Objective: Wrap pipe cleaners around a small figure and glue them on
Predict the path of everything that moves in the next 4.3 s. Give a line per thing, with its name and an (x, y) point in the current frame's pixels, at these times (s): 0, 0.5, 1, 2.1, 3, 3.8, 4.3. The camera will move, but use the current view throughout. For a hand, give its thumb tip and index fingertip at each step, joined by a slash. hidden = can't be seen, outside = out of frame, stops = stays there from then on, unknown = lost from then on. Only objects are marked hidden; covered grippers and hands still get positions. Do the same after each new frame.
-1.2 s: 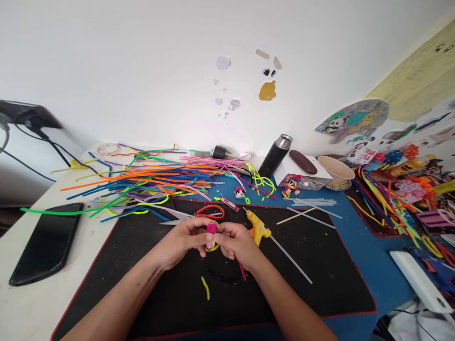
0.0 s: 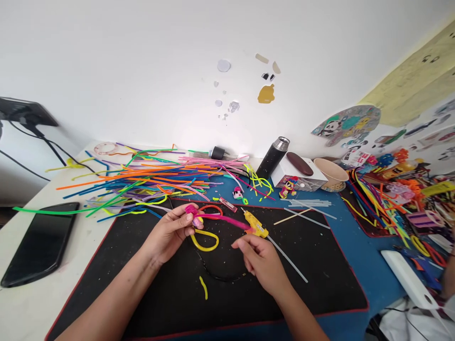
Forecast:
small figure wrapped in magenta pipe cleaner: (193, 214) (195, 219) (206, 226) (212, 233) (192, 216) (191, 219) (190, 219)
yellow hot glue gun: (255, 226) (254, 229) (258, 225) (236, 208) (247, 230) (233, 237) (232, 238)
left hand: (196, 215)/(198, 209) (196, 219)/(199, 212) (209, 226)/(211, 221) (214, 236)/(220, 228) (196, 219)/(196, 209) (196, 223)/(195, 212) (195, 224)/(195, 212)
right hand: (239, 238)/(233, 249) (247, 239)/(256, 242) (255, 236)/(263, 246) (223, 224)/(222, 221) (240, 235)/(229, 246) (223, 247)/(224, 264) (220, 248)/(224, 269)

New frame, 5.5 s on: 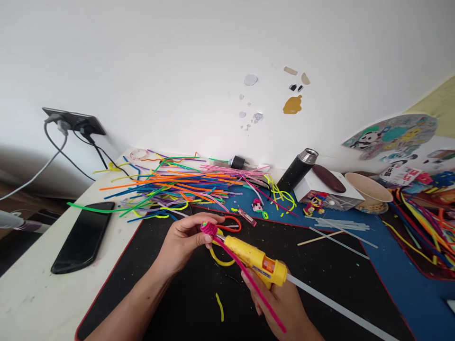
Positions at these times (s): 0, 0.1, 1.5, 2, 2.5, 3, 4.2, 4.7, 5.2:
small figure wrapped in magenta pipe cleaner: (211, 232) (211, 232) (208, 221) (216, 225) (221, 230) (230, 243) (234, 251) stops
yellow hot glue gun: (257, 262) (257, 262) (279, 236) (286, 243) stops
left hand: (216, 236)/(215, 223) (216, 235)/(215, 223) (213, 221)/(213, 210) (220, 227)/(221, 217) (226, 231)/(227, 222) (236, 247)/(237, 235) (236, 250)/(242, 241) (238, 246)/(231, 242) (239, 250)/(229, 248)
right hand: (241, 269)/(239, 281) (240, 270)/(240, 282) (271, 236)/(263, 241) (288, 232)/(268, 239) (282, 251)/(279, 270) (238, 257)/(238, 257) (237, 249)/(238, 256) (240, 248)/(236, 242) (240, 255)/(232, 247)

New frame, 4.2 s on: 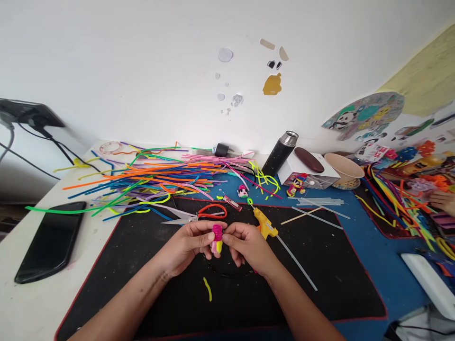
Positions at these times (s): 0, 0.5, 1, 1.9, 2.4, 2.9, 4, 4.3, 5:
small figure wrapped in magenta pipe cleaner: (217, 237) (219, 236) (219, 238) (222, 230) (215, 223) (216, 224) (222, 239) (223, 237) (223, 232)
left hand: (218, 235)/(225, 227) (220, 232)/(214, 228) (221, 235)/(213, 235) (225, 240)/(219, 250) (220, 230)/(216, 238) (221, 231)/(217, 241) (217, 247)/(219, 257) (219, 245)/(224, 260) (222, 242)/(221, 251)
right hand: (220, 235)/(223, 241) (223, 233)/(220, 228) (222, 240)/(216, 234) (224, 229)/(225, 230) (221, 229)/(223, 240) (222, 228)/(224, 239) (221, 245)/(214, 228) (223, 243)/(221, 238) (221, 235)/(223, 234)

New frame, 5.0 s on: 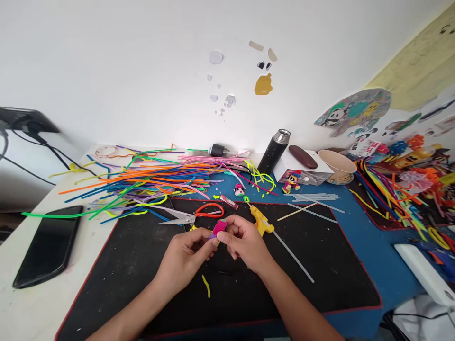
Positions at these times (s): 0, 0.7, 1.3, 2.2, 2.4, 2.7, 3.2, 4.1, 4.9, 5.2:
small figure wrapped in magenta pipe cleaner: (218, 229) (210, 225) (210, 225) (212, 227) (215, 231) (216, 234) (218, 241) (217, 242) (211, 243) (209, 242)
left hand: (218, 239)/(217, 248) (212, 232)/(211, 244) (211, 231)/(210, 242) (211, 233)/(211, 242) (215, 237)/(214, 248) (215, 241)/(216, 252) (215, 253)/(215, 266) (215, 255)/(227, 224) (216, 256)/(222, 233) (212, 254)/(216, 230)
right hand: (216, 232)/(219, 231) (216, 229)/(219, 239) (215, 231)/(219, 239) (217, 231)/(219, 239) (217, 233)/(221, 242) (217, 235)/(220, 242) (219, 247)/(207, 243) (216, 245)/(217, 246) (216, 243)/(217, 248) (217, 241)/(222, 249)

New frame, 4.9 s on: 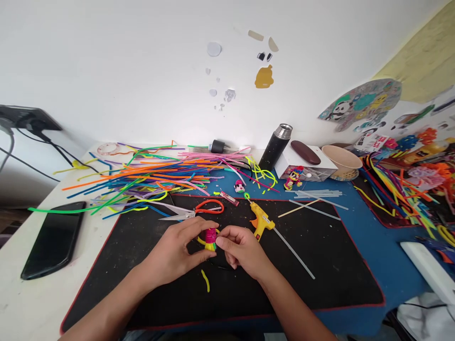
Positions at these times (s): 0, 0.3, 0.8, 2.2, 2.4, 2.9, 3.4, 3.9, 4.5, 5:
left hand: (215, 251)/(221, 229) (211, 250)/(215, 226) (213, 251)/(215, 225) (216, 251)/(225, 228) (216, 249)/(220, 226) (212, 248)/(216, 225) (209, 247)/(212, 224) (207, 248)/(210, 225) (217, 258)/(216, 227) (218, 262)/(223, 228)
right hand: (215, 239)/(217, 244) (215, 236)/(221, 245) (213, 237)/(218, 244) (211, 244)/(219, 247) (214, 241)/(217, 246) (214, 238)/(220, 248) (215, 235)/(217, 250) (214, 234)/(215, 248) (216, 238)/(214, 253) (220, 241)/(201, 255)

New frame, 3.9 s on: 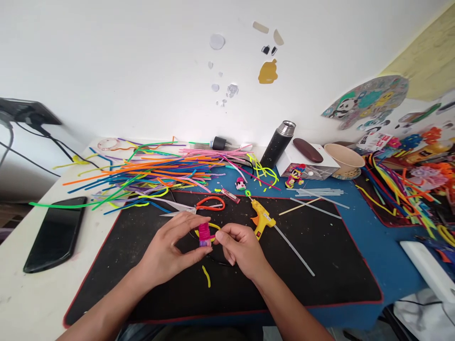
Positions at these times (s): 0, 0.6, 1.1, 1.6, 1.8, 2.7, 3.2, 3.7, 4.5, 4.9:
small figure wrapped in magenta pipe cleaner: (205, 234) (212, 241) (216, 243) (213, 238) (214, 235) (208, 238) (207, 239) (206, 239) (207, 235) (209, 226)
left hand: (209, 244)/(212, 222) (218, 255)/(218, 224) (220, 258)/(225, 225) (219, 253)/(222, 221) (215, 245)/(220, 222) (211, 248)/(212, 225) (213, 251)/(213, 224) (211, 245)/(218, 223) (209, 242)/(213, 219) (212, 234)/(217, 214)
right hand: (216, 230)/(217, 245) (218, 235)/(215, 249) (222, 238)/(203, 252) (213, 237)/(219, 243) (212, 235)/(219, 241) (211, 237)/(213, 241) (211, 236)/(201, 251) (206, 236)/(202, 245) (206, 240)/(209, 242) (209, 229)/(210, 234)

